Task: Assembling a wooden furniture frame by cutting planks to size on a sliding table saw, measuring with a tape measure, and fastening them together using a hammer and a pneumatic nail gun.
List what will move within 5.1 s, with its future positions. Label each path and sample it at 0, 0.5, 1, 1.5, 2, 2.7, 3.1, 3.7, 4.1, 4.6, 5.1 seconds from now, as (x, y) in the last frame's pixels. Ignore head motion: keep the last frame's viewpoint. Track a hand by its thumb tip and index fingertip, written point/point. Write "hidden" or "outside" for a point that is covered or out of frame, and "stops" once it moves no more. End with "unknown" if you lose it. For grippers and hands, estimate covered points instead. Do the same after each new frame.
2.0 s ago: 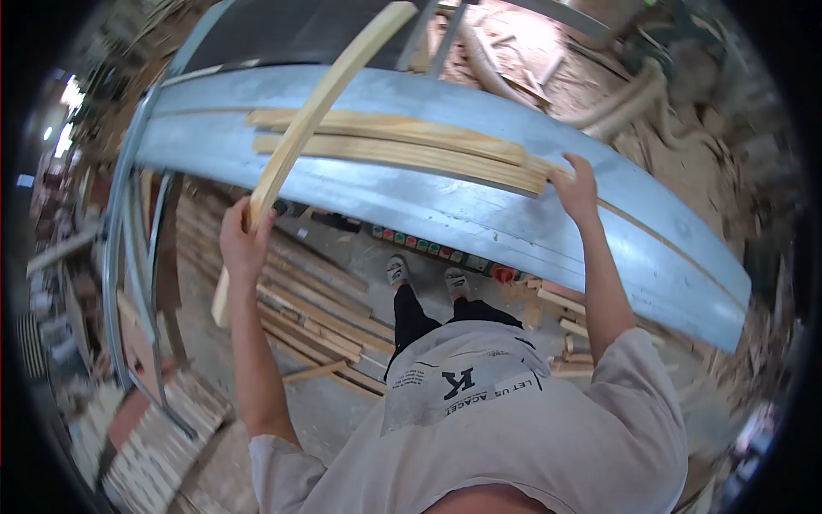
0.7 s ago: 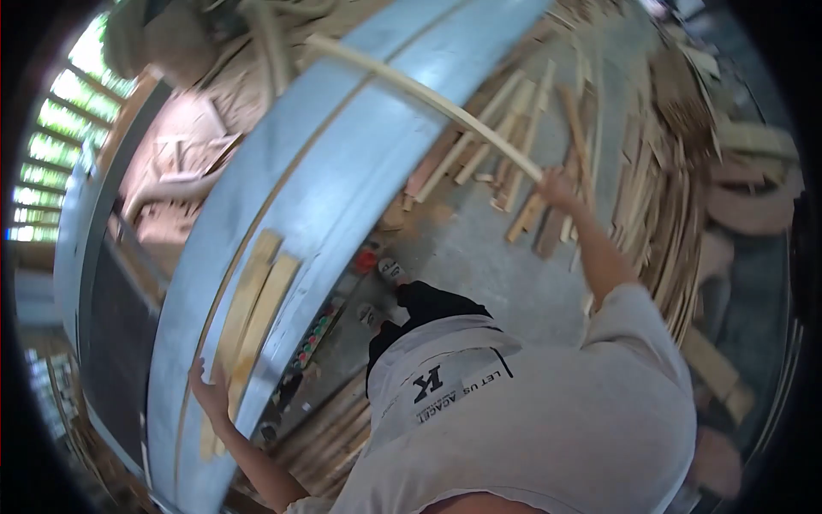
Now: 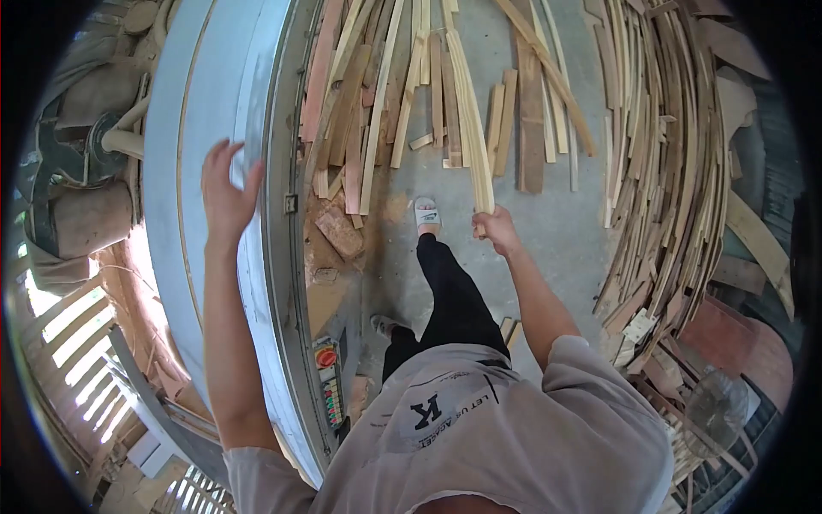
long pale wooden strip: (471, 122) (441, 140) (440, 140) (418, 134) (379, 89) (379, 89) (379, 89) (379, 89) (379, 89) hidden hidden
pine plank: hidden hidden hidden hidden (422, 10) (414, 32) (418, 27) (428, 11) outside outside (253, 351)
left hand: (256, 164)/(240, 144) (289, 107)/(244, 84) (291, 113)/(246, 86) (283, 137)/(248, 104) (287, 30)/outside (293, 7)/outside outside outside outside (74, 398)/(64, 397) (272, 430)/(263, 427)
right hand: (473, 214)/(474, 215) (463, 191)/(474, 185) (451, 183)/(463, 184) (425, 182)/(429, 195) (411, 125)/(411, 133) (406, 71)/(417, 75) (402, 66)/(415, 73) (419, 70)/(404, 79) (461, 67)/(443, 82) (338, 189)/(279, 199) (296, 342)/(304, 348)

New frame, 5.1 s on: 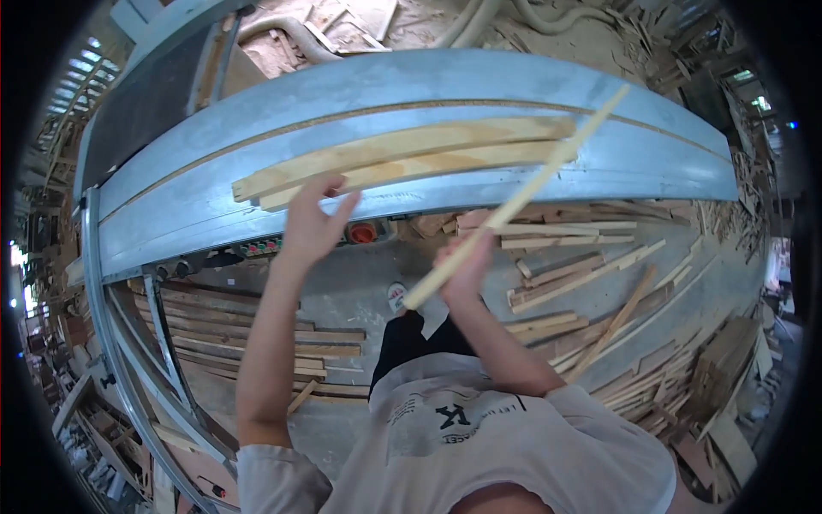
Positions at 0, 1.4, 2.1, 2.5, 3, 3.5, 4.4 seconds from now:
pine plank: (520, 199) (481, 131) (151, 259) (150, 314) (167, 303) (141, 318) (141, 318)
pine plank: (405, 141) (485, 152) (190, 252) (171, 300) (181, 298) (163, 315) (163, 315)
metal flip stop with black knob: hidden (113, 356) (113, 356) (113, 356) (111, 354) (125, 363) (119, 377)
saw sliding table with crosscut fence: (411, 122) (377, 112) (329, 119) (211, 144) (137, 210) stops
left hand: (360, 198)/(346, 179) (486, 159)/(492, 112) (194, 270)/(160, 237) (176, 293)/(153, 283) (124, 346)/(123, 347) (128, 376)/(125, 377) (133, 387)/(132, 388)
right hand: (489, 230)/(470, 235) (637, 197)/(643, 193) (574, 66)/(579, 68) (247, 117)/(246, 104) (143, 196)/(148, 192) (85, 320)/(85, 318) (114, 385)/(105, 373)

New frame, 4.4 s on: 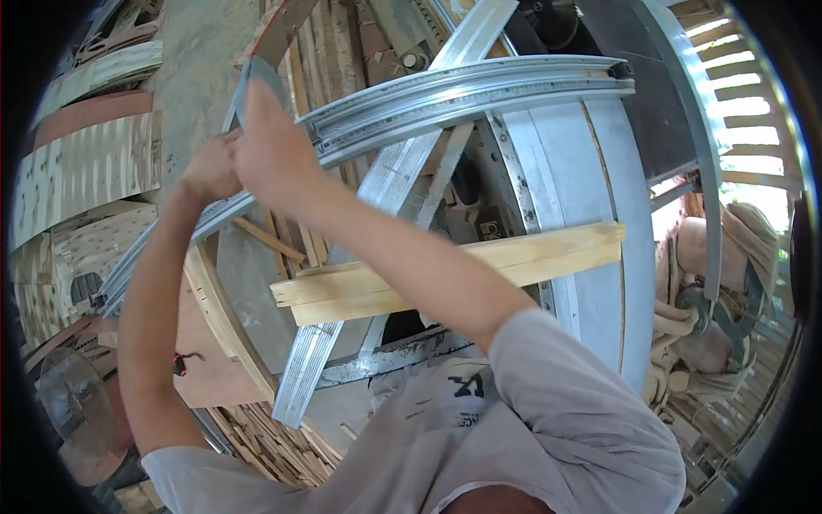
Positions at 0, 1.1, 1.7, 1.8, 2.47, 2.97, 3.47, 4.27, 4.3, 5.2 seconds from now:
metal flip stop with black knob: (257, 109) (353, 121) (376, 112) (378, 111) (378, 112) (380, 112) (377, 111) (377, 132) (371, 134) (382, 118)
left hand: (256, 164)/(251, 156) (305, 155)/(296, 141) (324, 157)/(312, 134) (325, 157)/(313, 134) (328, 159)/(313, 132) (328, 159)/(313, 133) (324, 158)/(312, 133) (303, 117)/(318, 90) (307, 114)/(311, 87) (340, 103)/(325, 71)
right hand: (246, 141)/(256, 88) (382, 191)/(383, 151) (400, 187)/(405, 145) (398, 179)/(405, 144) (395, 176)/(404, 142) (394, 176)/(406, 142) (394, 176)/(403, 141) (491, 323)/(496, 314) (486, 308)/(492, 294) (491, 240)/(497, 228)

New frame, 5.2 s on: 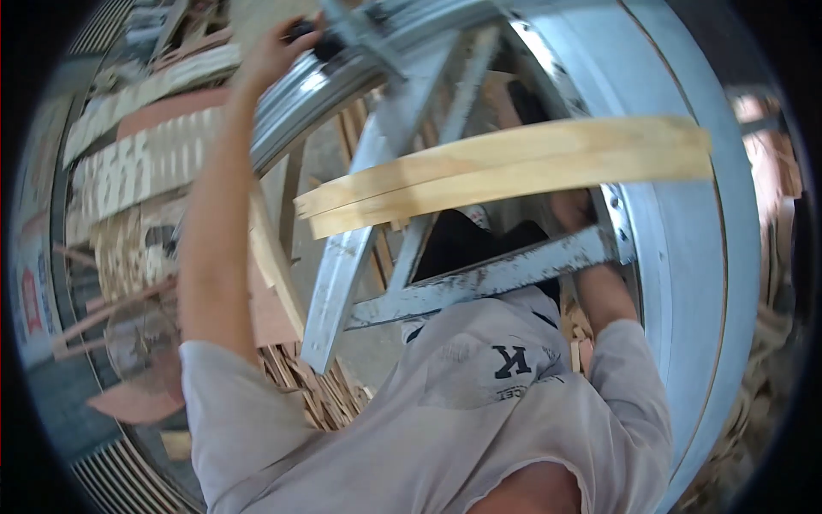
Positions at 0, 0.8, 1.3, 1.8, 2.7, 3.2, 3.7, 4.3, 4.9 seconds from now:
pine plank: (501, 150) (496, 130) outside (585, 0) (527, 1) outside outside outside outside
pine plank: (507, 177) (507, 177) (507, 177) (507, 177) (507, 177) (507, 177) (507, 177) (507, 177) (478, 90)
metal flip stop with black knob: (353, 32) outside stops
saw sliding table with crosscut fence: (681, 206) (681, 206) (681, 206) (681, 206) (597, 15) (625, 7) (622, 9) (590, 31) (585, 2)
left hand: (321, 35)/(309, 19) (293, 71)/(287, 67) (91, 140)/(115, 93) outside (476, 9)/outside (474, 4)/outside (465, 3)/outside outside outside
right hand: (558, 183)/(563, 168) (455, 138)/(463, 98) outside outside outside/(557, 4) outside outside outside (533, 113)/(505, 68)

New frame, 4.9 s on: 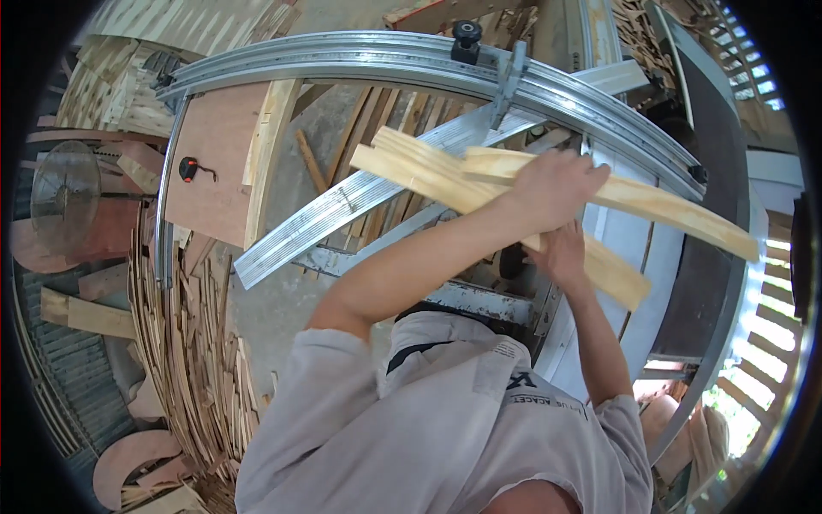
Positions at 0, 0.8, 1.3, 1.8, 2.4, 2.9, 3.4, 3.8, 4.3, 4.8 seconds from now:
pine plank: (616, 193) (465, 257) (470, 270) stops
pine plank: (507, 199) (613, 222) (594, 169) (594, 155) (590, 144) (580, 142) (547, 229) (471, 248) (489, 268) (489, 268)
pine plank: (488, 208) (488, 208) (488, 208) (488, 208) (488, 208) (488, 208) (488, 208) (526, 208) (600, 220) (600, 163)
saw sliding table with crosscut fence: (623, 251) (623, 251) (623, 251) (657, 248) (632, 273) (605, 272) (625, 224) stops
left hand: (582, 190)/(599, 174) (416, 247)/(434, 219) (592, 173)/(609, 134) (576, 150)/(592, 105) (577, 146)/(587, 102) (556, 125)/(584, 119) (527, 227)/(535, 204) (464, 246)/(453, 230) (590, 225)/(595, 200) (578, 163)/(591, 134)
right hand: (531, 251)/(540, 213) (665, 277)/(678, 257) (648, 206)/(655, 193) (622, 183)/(638, 170) (622, 184)/(637, 166) (621, 186)/(632, 165) (600, 275)/(611, 245) (538, 232)/(545, 191) (620, 246)/(631, 218) (643, 197)/(650, 192)

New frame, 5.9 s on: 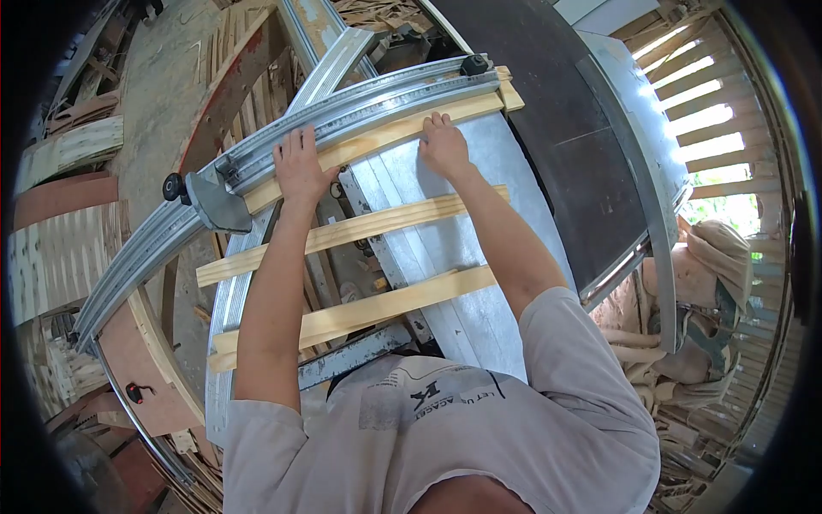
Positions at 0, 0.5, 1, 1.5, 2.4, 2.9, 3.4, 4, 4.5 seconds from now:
pine plank: (370, 141) (373, 147) (356, 269) (358, 289) stops
pine plank with striped grain: (353, 229) (353, 229) (353, 229) (316, 236) (393, 158) (385, 140) (332, 147) (330, 148) (370, 187)
left hand: (333, 168)/(311, 126) (327, 157)/(335, 132) (313, 291)/(300, 271) (348, 304)/(333, 307) (373, 177)/(360, 156) (340, 171)/(317, 127) (336, 159)/(310, 122) (333, 160)/(314, 121) (322, 232)/(334, 201)
right hand: (424, 142)/(428, 121) (446, 144)/(440, 122) (416, 273)/(416, 250) (340, 258)/(335, 224) (441, 138)/(436, 156) (418, 125)/(410, 148) (381, 328)/(387, 342) (429, 368)/(433, 351) (418, 372)/(420, 357)

